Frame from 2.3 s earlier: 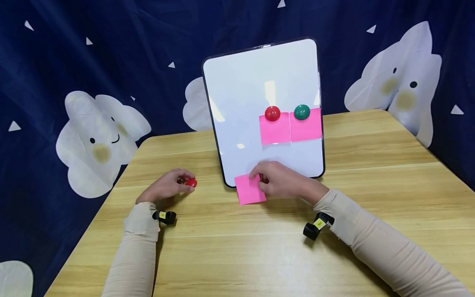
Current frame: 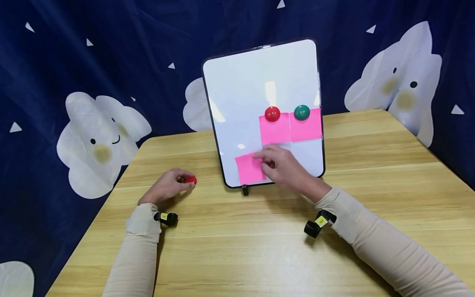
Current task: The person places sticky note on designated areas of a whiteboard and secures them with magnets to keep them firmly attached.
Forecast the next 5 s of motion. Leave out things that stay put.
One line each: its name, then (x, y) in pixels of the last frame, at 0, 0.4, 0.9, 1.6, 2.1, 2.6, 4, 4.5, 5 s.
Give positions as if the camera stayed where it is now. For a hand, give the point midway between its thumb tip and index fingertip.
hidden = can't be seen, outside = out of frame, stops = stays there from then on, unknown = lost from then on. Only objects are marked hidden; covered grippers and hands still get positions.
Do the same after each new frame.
pink sticky note: (251, 168) (253, 164) (254, 159) (251, 146) (249, 135) (245, 133) stops
red round magnet: (191, 181) (194, 179) (196, 178) (199, 176) (199, 176) (199, 175) (200, 174) (200, 171) (200, 168)
left hand: (192, 182) (195, 181) (198, 180) (201, 179) (201, 179) (201, 178) (201, 177) (201, 174) (200, 170)
right hand: (256, 162) (259, 158) (260, 154) (259, 140) (255, 134) (250, 135) stops

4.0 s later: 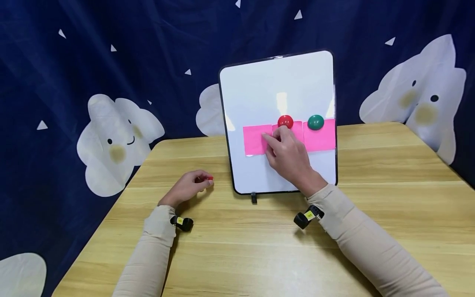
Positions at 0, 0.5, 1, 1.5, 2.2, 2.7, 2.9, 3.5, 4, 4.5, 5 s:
red round magnet: (209, 178) (210, 176) (210, 173) (208, 168) (211, 154) (216, 148) (218, 146) (224, 141) (231, 136) (239, 134) (246, 129)
left hand: (211, 181) (211, 179) (210, 174) (209, 170) (211, 156) (216, 149) (218, 147) (224, 140) (231, 138) (237, 140) (246, 135)

